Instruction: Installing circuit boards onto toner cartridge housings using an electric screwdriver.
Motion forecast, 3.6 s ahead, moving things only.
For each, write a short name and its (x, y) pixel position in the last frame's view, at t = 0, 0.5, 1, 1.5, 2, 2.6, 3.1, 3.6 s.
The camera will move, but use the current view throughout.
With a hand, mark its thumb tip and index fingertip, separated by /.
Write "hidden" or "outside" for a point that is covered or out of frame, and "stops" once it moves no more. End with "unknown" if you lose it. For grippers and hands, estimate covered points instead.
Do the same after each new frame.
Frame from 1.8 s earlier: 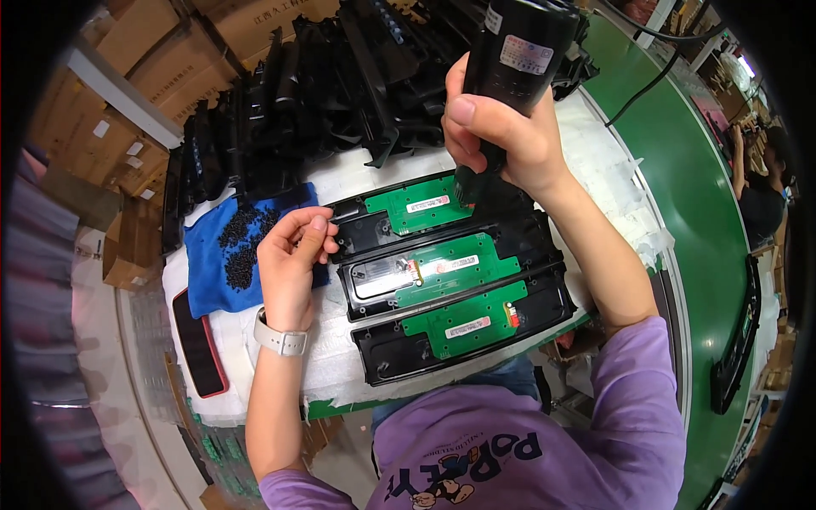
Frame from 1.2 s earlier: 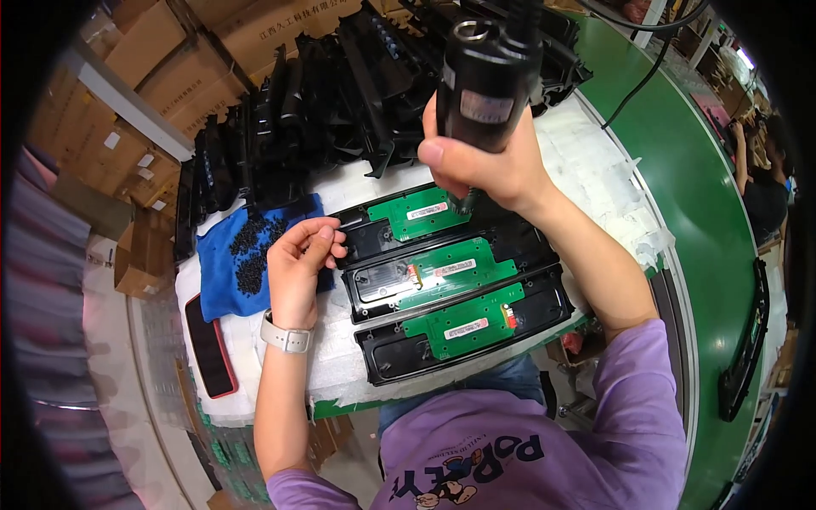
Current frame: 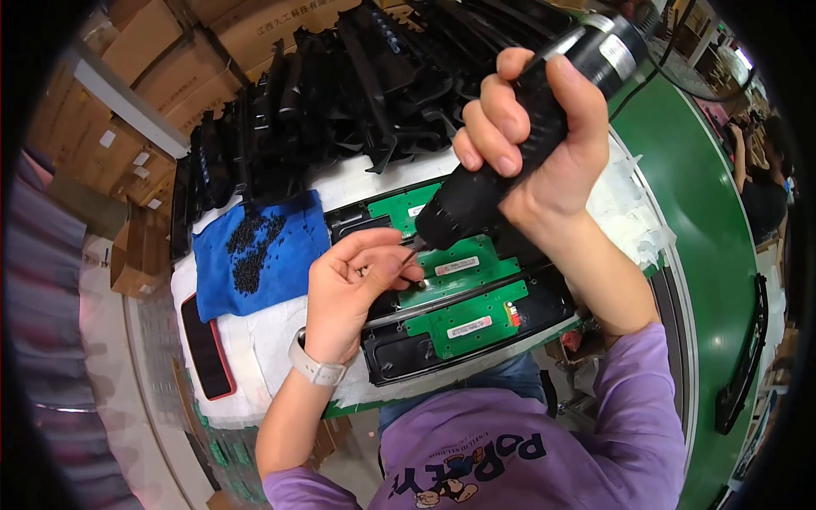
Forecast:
black electric screwdriver: (533, 127) (536, 70) (510, 65) (569, 98) (589, 112) (562, 110) (458, 75) (352, 95)
left hand: (396, 254)/(403, 245) (317, 224)/(335, 219) (335, 228)/(355, 241) (378, 252)/(379, 234) (375, 264)/(378, 261) (397, 276)/(394, 278) (299, 219)/(314, 204) (284, 216)/(305, 205)
right hand: (563, 58)/(516, 71) (503, 56)/(492, 58) (474, 61)/(485, 84) (566, 59)/(511, 58) (561, 99)/(523, 111) (525, 90)/(500, 99) (404, 52)/(382, 68) (301, 123)/(316, 124)

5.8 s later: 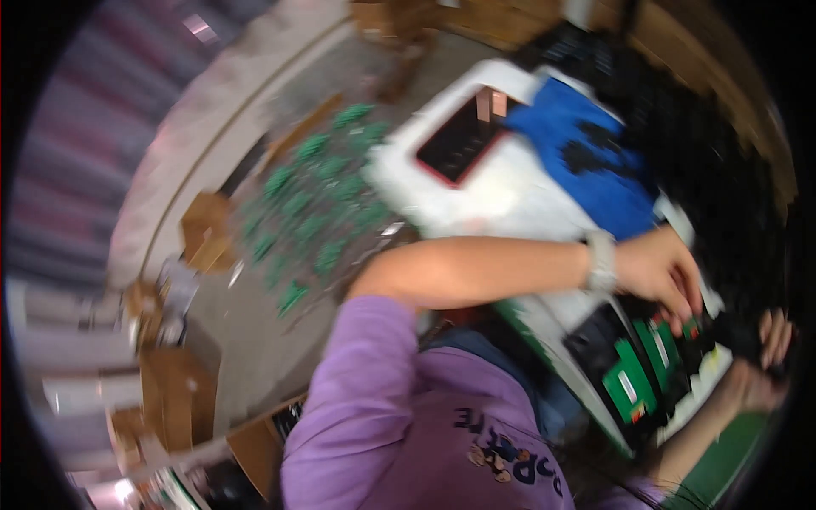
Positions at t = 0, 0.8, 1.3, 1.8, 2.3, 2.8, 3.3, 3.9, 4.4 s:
black electric screwdriver: (773, 363) (772, 334) (767, 312) (767, 315) (764, 317) (772, 351) (773, 350) (773, 352) (770, 358)
left hand: (686, 315)/(690, 311) (685, 267)/(682, 272) (662, 250)/(669, 255) (653, 268)/(666, 268) (654, 259)/(664, 260) (680, 256)/(682, 276) (676, 289)/(669, 301) (675, 283)/(667, 294) (674, 302)/(674, 303)

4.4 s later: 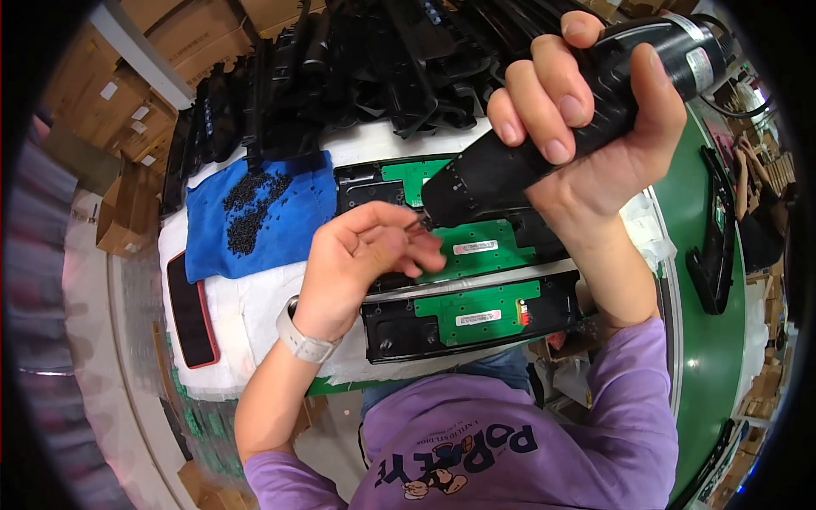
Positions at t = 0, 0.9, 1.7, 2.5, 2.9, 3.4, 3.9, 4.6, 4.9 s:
black electric screwdriver: (580, 117) (577, 122) (569, 124) (670, 148) (654, 141) (627, 158) (632, 166) (638, 160) (616, 174)
left hand: (406, 230)/(419, 219) (466, 333)/(461, 268) (472, 355)/(460, 264) (474, 317)/(456, 241) (471, 502)/(532, 472) (250, 227)/(242, 219) (245, 217)/(242, 211) (405, 205)/(419, 206) (424, 240)/(434, 233)
right hand: (667, 63)/(582, 13) (520, 138)/(500, 118) (494, 159)/(489, 139) (726, 145)/(686, 108) (708, 129)/(663, 94) (699, 141)/(652, 106) (697, 196)/(640, 136) (730, 155)/(675, 91) (721, 175)/(633, 99)

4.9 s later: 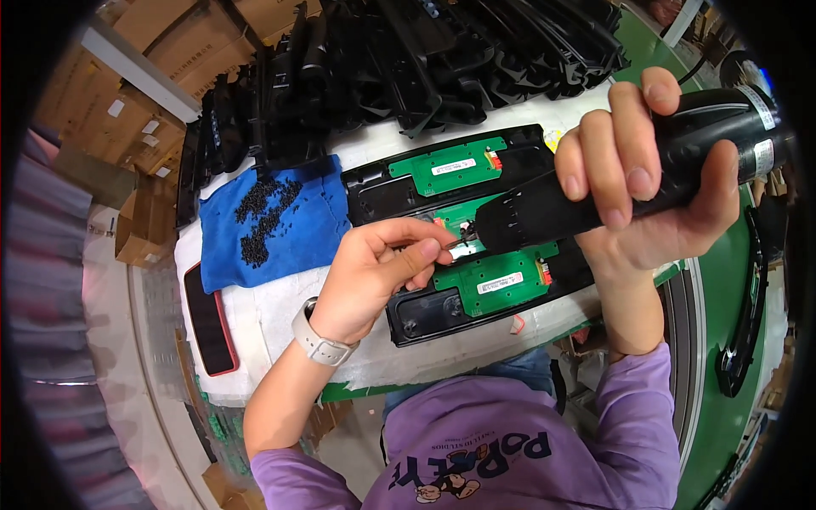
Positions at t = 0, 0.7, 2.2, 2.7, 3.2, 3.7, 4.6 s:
black electric screwdriver: (631, 172) (641, 184) (644, 150) (605, 96) (569, 88) (650, 166) (619, 168)
left hand: (437, 244)/(448, 236) (448, 268)/(438, 260) (433, 261)/(428, 259) (401, 219)/(410, 227) (405, 218)/(413, 212) (422, 236)/(430, 224) (449, 278)/(452, 260)
right hand: (743, 169)/(645, 87) (747, 203)/(668, 113) (703, 110)/(628, 65) (555, 71)/(551, 89) (514, 92)/(518, 105) (732, 150)/(664, 92) (680, 114)/(620, 99)

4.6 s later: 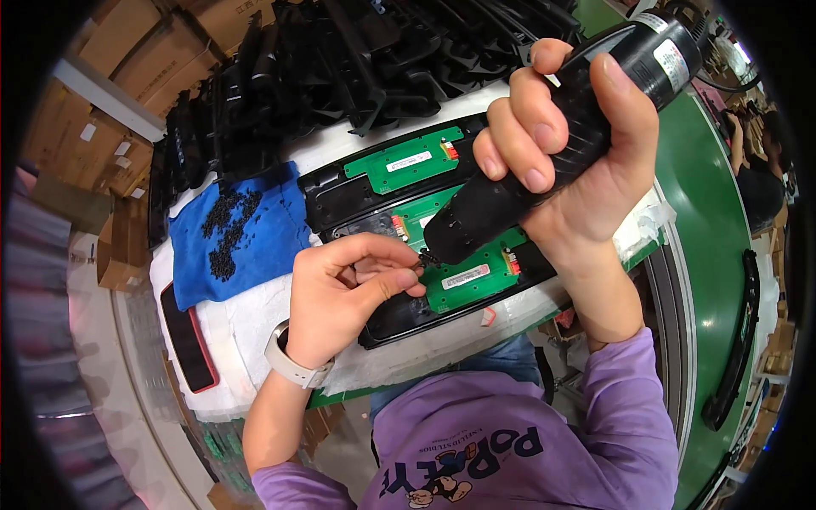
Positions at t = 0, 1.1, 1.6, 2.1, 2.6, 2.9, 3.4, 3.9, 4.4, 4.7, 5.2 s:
black electric screwdriver: (567, 138) (454, 100) (574, 141) (576, 154) (561, 162) (575, 141) (545, 171) (540, 140) (559, 158) (557, 168) (569, 141)
left hand: (408, 275)/(410, 255) (340, 214)/(352, 216) (359, 230)/(360, 226) (397, 259)/(393, 256) (403, 269)/(398, 259) (395, 267)/(392, 259) (354, 215)/(373, 234) (358, 227)/(364, 220) (386, 244)/(393, 233) (390, 260)/(397, 246) (384, 242)/(384, 235)
right hand: (634, 72)/(560, 63) (358, 171)/(388, 172) (670, 96)/(568, 46) (690, 108)/(604, 48) (671, 109)/(576, 53) (630, 122)/(528, 77) (420, 250)/(440, 185) (518, 169)/(455, 128) (678, 109)/(585, 60) (691, 135)/(595, 82) (633, 129)/(509, 103)

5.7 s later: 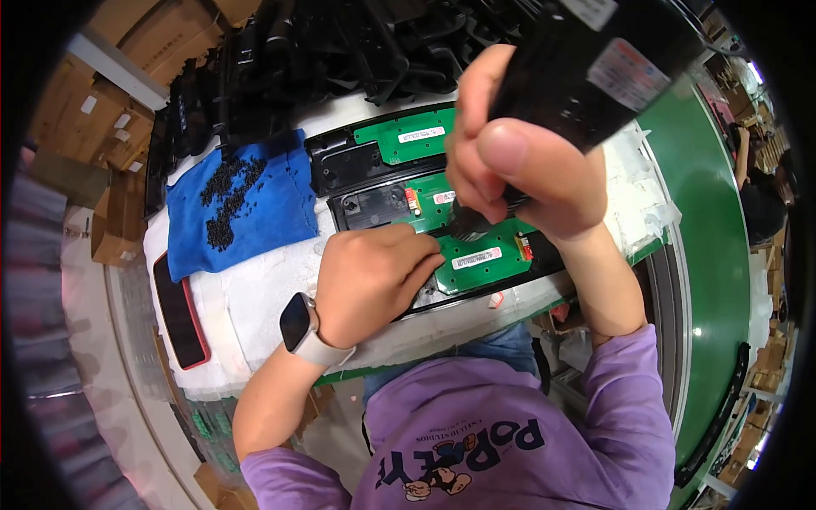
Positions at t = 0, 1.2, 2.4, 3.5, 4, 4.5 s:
black electric screwdriver: (567, 96) (593, 167) (595, 137) (582, 77) (632, 123) (632, 115)
left hand: (430, 259)/(427, 255) (374, 199)/(440, 201) (422, 247)/(413, 240) (415, 241)/(412, 223) (297, 171)/(293, 166) (228, 180)/(224, 182)
right hand: (471, 136)/(469, 119) (701, 178)/(604, 92) (675, 88)/(611, 51) (515, 85)/(515, 90) (678, 127)/(610, 70) (663, 120)/(598, 71)

